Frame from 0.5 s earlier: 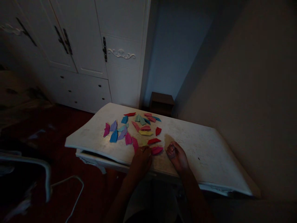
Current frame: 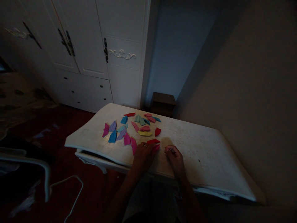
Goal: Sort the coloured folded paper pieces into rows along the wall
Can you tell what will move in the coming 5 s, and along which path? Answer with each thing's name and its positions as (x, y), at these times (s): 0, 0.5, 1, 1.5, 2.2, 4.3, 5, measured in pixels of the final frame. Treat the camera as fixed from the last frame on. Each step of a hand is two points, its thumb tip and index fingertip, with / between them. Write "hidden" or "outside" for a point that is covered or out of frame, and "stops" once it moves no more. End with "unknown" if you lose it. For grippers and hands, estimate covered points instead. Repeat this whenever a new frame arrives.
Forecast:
magenta folded paper piece: (156, 149) (163, 150) (166, 152) (165, 145) (207, 144) (218, 131) (218, 132)
left hand: (156, 150)/(156, 145) (163, 155)/(162, 147) (163, 153)/(162, 149) (165, 147)/(160, 142) (183, 150)/(179, 149) (185, 158)/(185, 158) (131, 144)/(131, 140)
right hand: (165, 148)/(165, 149) (165, 150)/(162, 147) (167, 153)/(163, 152) (168, 154)/(163, 152) (211, 149)/(205, 153) (213, 132)/(210, 131) (195, 153)/(195, 149)

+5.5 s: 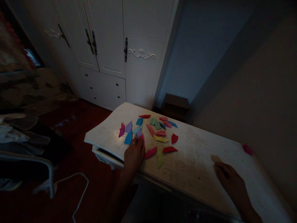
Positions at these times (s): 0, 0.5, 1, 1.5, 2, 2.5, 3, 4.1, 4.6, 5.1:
magenta folded paper piece: (142, 141) (142, 146) (146, 147) (174, 147) (217, 141) (232, 143) (235, 143) (240, 146) stops
left hand: (142, 147)/(143, 141) (141, 152)/(142, 140) (145, 151)/(145, 144) (174, 151)/(173, 151) (222, 143)/(216, 140) (234, 141)/(230, 143) (235, 141)/(231, 141) (224, 156)/(226, 155) (195, 168)/(198, 167) (183, 162)/(181, 161)
right hand: (216, 168)/(215, 164) (217, 168)/(215, 164) (217, 168)/(214, 165) (218, 168)/(213, 166) (218, 172)/(211, 168) (216, 174)/(211, 169) (204, 175)/(204, 171) (215, 176)/(213, 176) (218, 176)/(212, 173) (217, 175)/(210, 170)

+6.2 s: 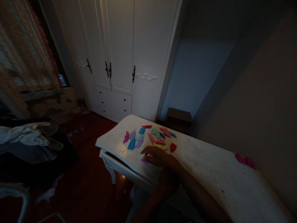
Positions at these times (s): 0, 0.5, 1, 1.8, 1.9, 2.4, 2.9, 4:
light pink folded paper piece: (160, 141) (160, 141) (160, 141) (160, 140) (160, 140) (161, 141) (161, 141) (165, 136)
right hand: (146, 158)/(142, 154) (141, 166)/(136, 164) (155, 148)/(152, 146) (166, 144)/(162, 140) (165, 144)/(163, 139) (161, 141)/(161, 140) (162, 145)/(161, 140) (167, 140)/(169, 137)

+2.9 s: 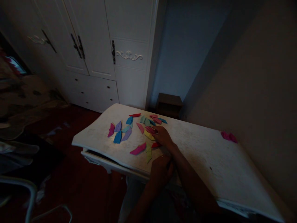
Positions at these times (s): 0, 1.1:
light pink folded paper piece: (151, 130) (155, 125)
right hand: (152, 134)/(151, 129) (156, 129)/(159, 125)

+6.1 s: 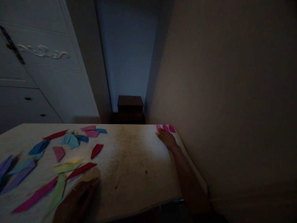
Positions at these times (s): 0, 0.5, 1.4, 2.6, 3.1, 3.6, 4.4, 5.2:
light pink folded paper piece: (92, 133) (92, 133) (92, 133) (92, 133) (94, 135) (112, 132) (149, 128) (151, 129)
left hand: (95, 187)/(96, 184) (96, 187)/(98, 182) (82, 196)/(90, 192) (64, 144)/(70, 139) (87, 135)/(88, 135) (108, 129)/(110, 126) (147, 124)/(148, 126) (152, 133)/(152, 128)
right hand: (158, 133)/(157, 132) (150, 135)/(148, 132) (139, 145)/(139, 145) (133, 155)/(132, 152) (133, 154)/(129, 153) (133, 156)/(127, 155) (133, 158)/(129, 156) (131, 158)/(129, 157)

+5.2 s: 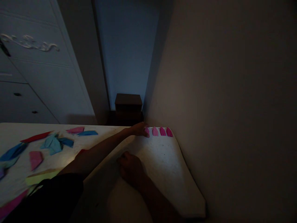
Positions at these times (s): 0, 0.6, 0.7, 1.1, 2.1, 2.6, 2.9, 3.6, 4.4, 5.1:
light pink folded paper piece: (76, 130) (76, 130) (76, 130) (76, 130) (76, 130) (71, 133) (61, 132) (131, 137) (136, 133) (138, 132)
left hand: (148, 136)/(148, 131) (148, 133)/(149, 126) (147, 132)/(148, 126) (127, 152)/(129, 146) (83, 198)/(92, 191) (85, 197)/(95, 189) (85, 197)/(94, 190) (80, 197)/(89, 191) stops
right hand: (121, 167)/(118, 165) (122, 166)/(118, 166) (122, 166)/(118, 165) (125, 164)/(118, 161) (81, 128)/(79, 126) (72, 136)/(75, 133) (61, 133)/(66, 132) (128, 135)/(134, 137) (129, 141)/(136, 135) (130, 139)/(139, 132)

